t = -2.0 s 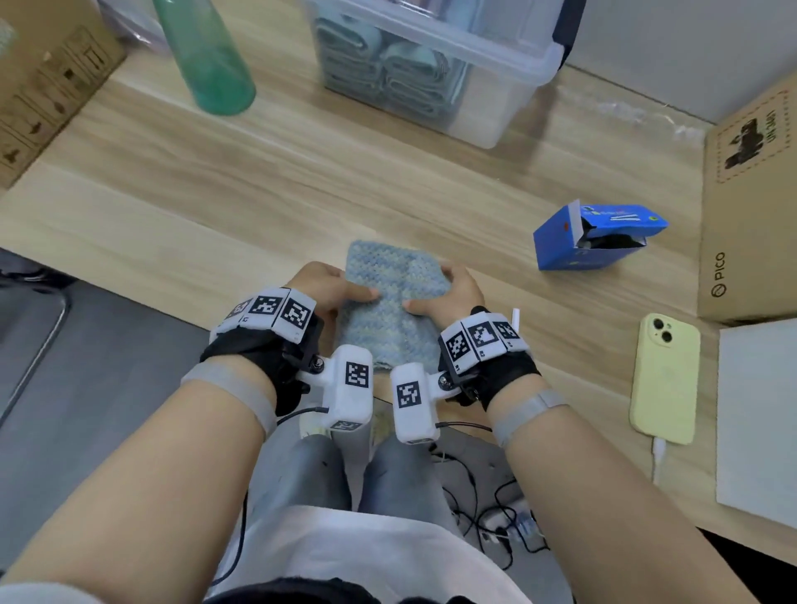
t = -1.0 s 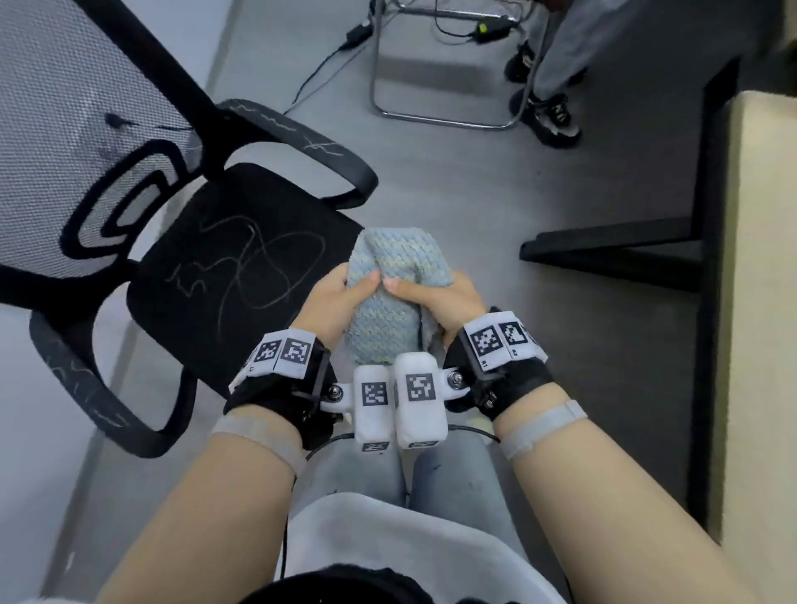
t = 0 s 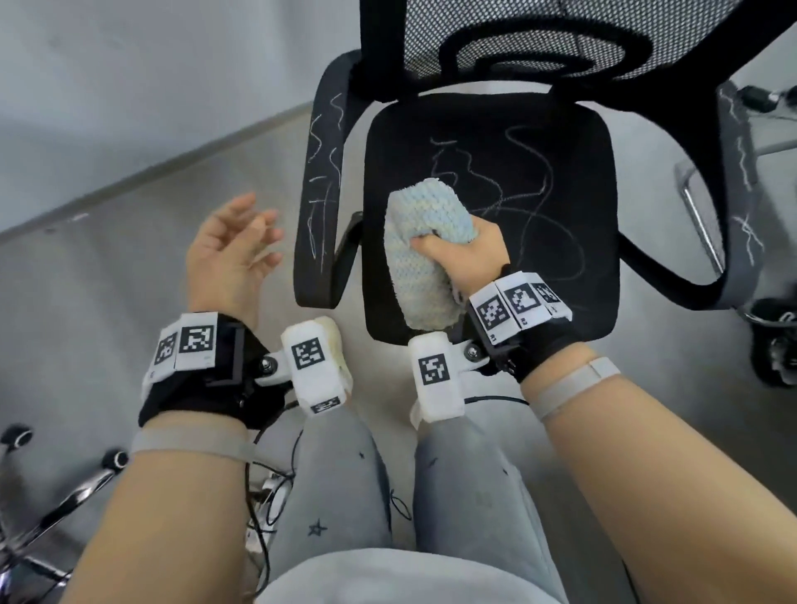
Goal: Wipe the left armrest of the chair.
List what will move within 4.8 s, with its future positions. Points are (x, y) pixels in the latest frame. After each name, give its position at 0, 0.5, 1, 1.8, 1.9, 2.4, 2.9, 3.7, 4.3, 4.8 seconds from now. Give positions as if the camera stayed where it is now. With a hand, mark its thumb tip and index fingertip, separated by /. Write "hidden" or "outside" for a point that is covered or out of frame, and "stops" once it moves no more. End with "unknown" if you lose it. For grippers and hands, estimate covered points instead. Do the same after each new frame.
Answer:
light blue knitted cloth: (423, 247) (306, 244) (318, 253) (338, 176) (318, 193) (332, 223) (398, 169) (348, 173) (335, 118) (333, 100)
left hand: (262, 221)/(256, 199) (295, 260)/(308, 230) (300, 261)/(301, 234) (299, 248)/(300, 228) (299, 249)/(300, 227) (299, 253)/(298, 229) (297, 242)/(303, 225) (308, 247)/(301, 228) (317, 242)/(303, 218) (317, 249)/(320, 230)
right hand: (413, 238)/(423, 236) (316, 254)/(320, 243) (331, 262)/(328, 259) (346, 201)/(349, 177) (328, 223)/(325, 178) (342, 251)/(331, 235) (385, 183)/(398, 176) (342, 191)/(342, 176) (344, 137)/(344, 137) (331, 119)/(339, 126)

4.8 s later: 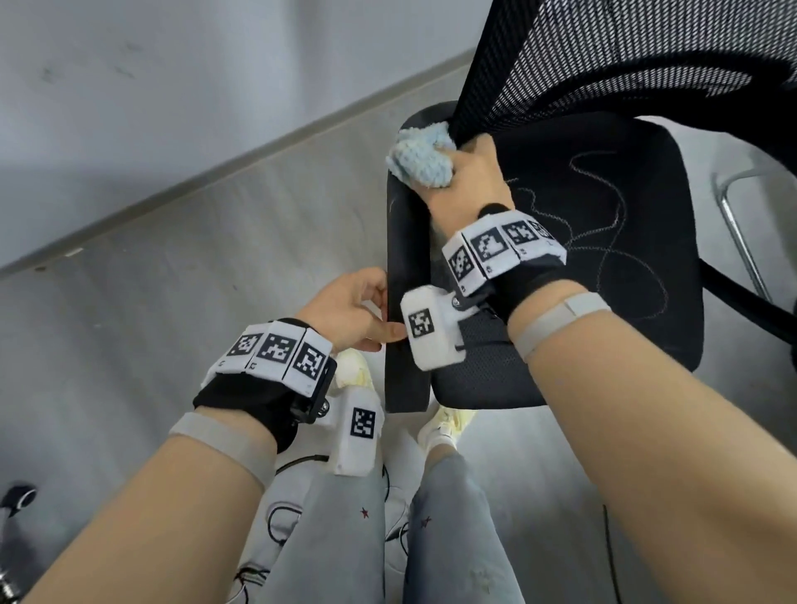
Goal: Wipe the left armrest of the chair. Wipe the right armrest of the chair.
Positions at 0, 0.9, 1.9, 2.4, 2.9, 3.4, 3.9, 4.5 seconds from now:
light blue knitted cloth: (421, 156) (418, 164) (414, 217) (415, 238) (422, 351) (517, 304) (761, 398) outside
black mesh-back office chair: (567, 249) (566, 251) (566, 261) (568, 259) (569, 264) (568, 281) (635, 305) (659, 324)
left hand: (402, 333)/(399, 306) (404, 332)/(419, 292) (389, 307)/(410, 325) (328, 257)/(412, 310) (413, 301)/(413, 312) (368, 251)/(346, 246) (641, 345)/(616, 299) (767, 452)/(764, 413)
right hand: (413, 176)/(420, 182) (397, 183)/(409, 174) (397, 237)/(406, 240) (400, 259)/(405, 271) (416, 374)/(409, 356) (494, 313)/(500, 303) (728, 409)/(743, 411) outside

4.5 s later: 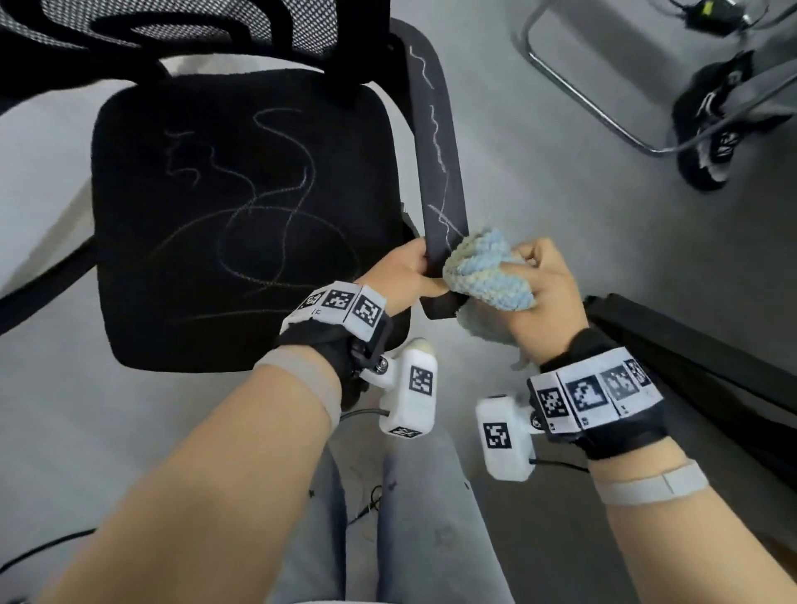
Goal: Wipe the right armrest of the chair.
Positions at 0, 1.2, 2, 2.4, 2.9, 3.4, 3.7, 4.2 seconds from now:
light blue knitted cloth: (486, 274) (417, 284) (425, 184) (438, 113) (427, 141) (421, 165) (427, 281) (468, 257)
black mesh-back office chair: (249, 218) (234, 202) (230, 195) (237, 195) (234, 203) (236, 207) (228, 206) (224, 215)
left hand: (447, 293)/(454, 254) (401, 315)/(415, 277) (400, 301)/(416, 276) (392, 317)/(412, 291) (393, 310)/(409, 279) (398, 304)/(398, 296) (400, 324)/(399, 314) (389, 310)/(404, 283)
right hand: (470, 297)/(473, 289) (415, 308)/(406, 299) (405, 199)/(426, 212) (418, 127)/(462, 132) (410, 156)/(444, 161) (409, 179)/(422, 186) (433, 304)/(422, 287) (451, 272)/(455, 266)

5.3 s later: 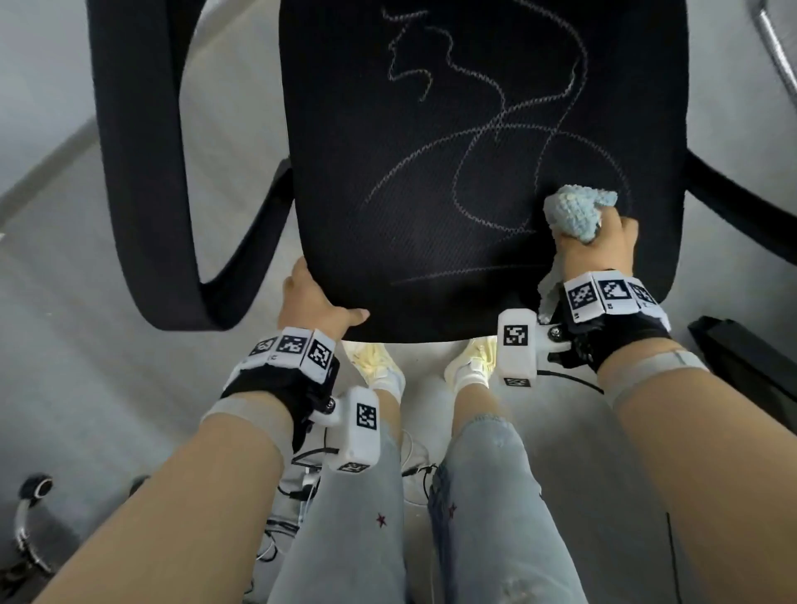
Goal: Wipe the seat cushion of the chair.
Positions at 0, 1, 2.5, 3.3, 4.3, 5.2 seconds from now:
light blue knitted cloth: (577, 214) (437, 269) (413, 250) (564, 168) (641, 251) (618, 233)
black mesh-back office chair: (486, 131) (503, 143) (504, 137) (499, 134) (532, 127) (536, 131)
left hand: (368, 312)/(315, 261) (384, 311)/(320, 236) (415, 300)/(327, 243) (419, 300)/(332, 242) (487, 306)/(482, 245) (469, 291)/(463, 230)
right hand: (560, 224)/(579, 207) (446, 273)/(438, 260) (426, 260)/(415, 247) (564, 183)/(572, 165) (645, 288)/(640, 263) (619, 265)/(614, 235)

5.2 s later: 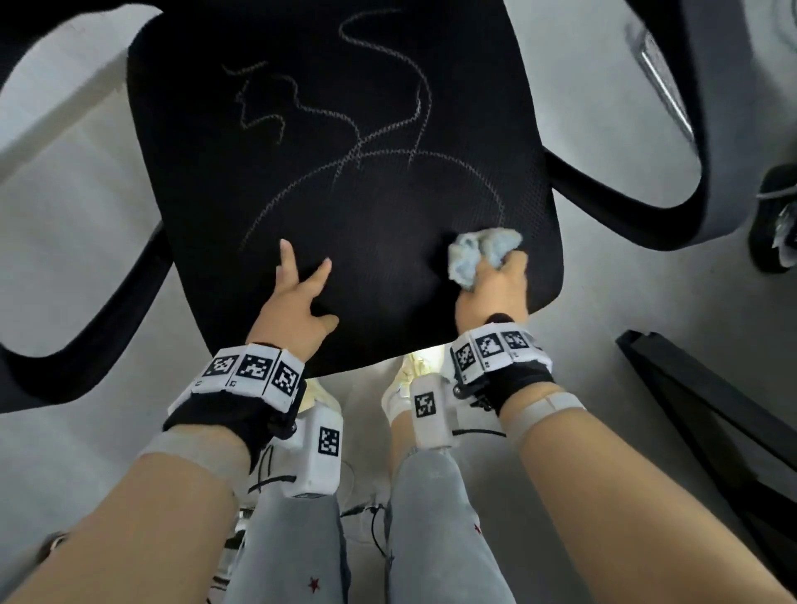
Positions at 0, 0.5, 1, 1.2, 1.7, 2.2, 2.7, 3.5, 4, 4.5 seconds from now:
light blue knitted cloth: (479, 254) (324, 193) (265, 202) (258, 230) (324, 187) (330, 159) (338, 131) (256, 131) (218, 139) (224, 136)
black mesh-back office chair: (351, 162) (334, 166) (326, 163) (328, 159) (337, 161) (342, 157) (343, 147) (335, 147) (333, 146) (340, 152)
left hand: (333, 318)/(328, 257) (245, 328)/(176, 250) (242, 325)/(176, 250) (246, 327)/(178, 251) (302, 298)/(204, 225) (344, 282)/(231, 211) (351, 273)/(231, 208) (306, 253)/(206, 193) (304, 244)/(212, 195) (340, 261)/(227, 210)
right hand: (481, 285)/(479, 257) (337, 227)/(333, 201) (287, 227)/(280, 187) (273, 238)/(258, 208) (328, 191)/(331, 169) (340, 170)/(337, 142) (344, 142)/(338, 127) (284, 150)/(265, 128) (248, 147)/(217, 122) (244, 134)/(239, 109)

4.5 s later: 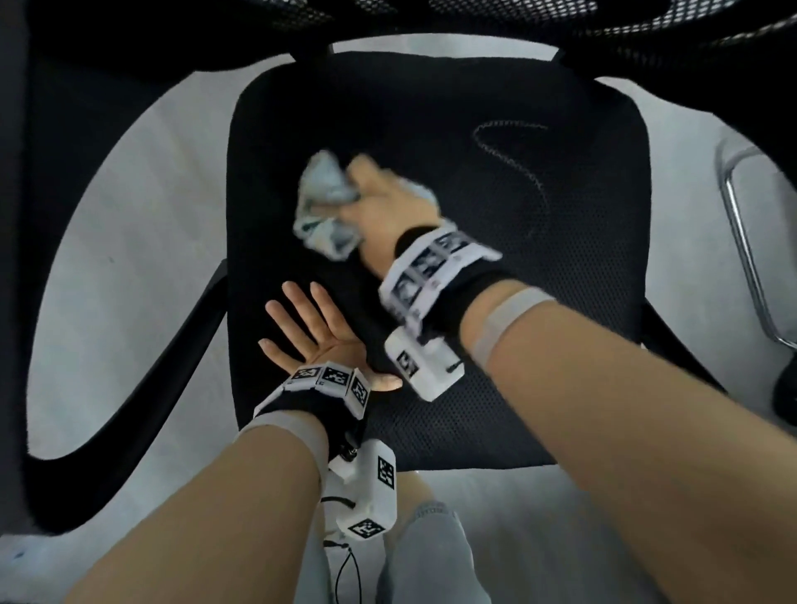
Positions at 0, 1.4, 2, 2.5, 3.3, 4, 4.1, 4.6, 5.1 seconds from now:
light blue knitted cloth: (326, 207) (460, 161) (411, 121) (470, 113) (345, 168) (352, 184) (360, 192) (434, 149) (386, 161)
black mesh-back office chair: (438, 249) (435, 253) (440, 263) stops
left hand: (403, 357)/(303, 280) (433, 321)/(353, 202) (385, 313)/(301, 189) stops
right hand: (348, 213)/(349, 182) (480, 189)/(469, 163) (423, 153)/(404, 134) (464, 141)/(467, 118) (362, 171)/(367, 108) (370, 177)/(363, 141) (369, 185)/(357, 149) (443, 143)/(456, 121) (394, 159)/(393, 128)

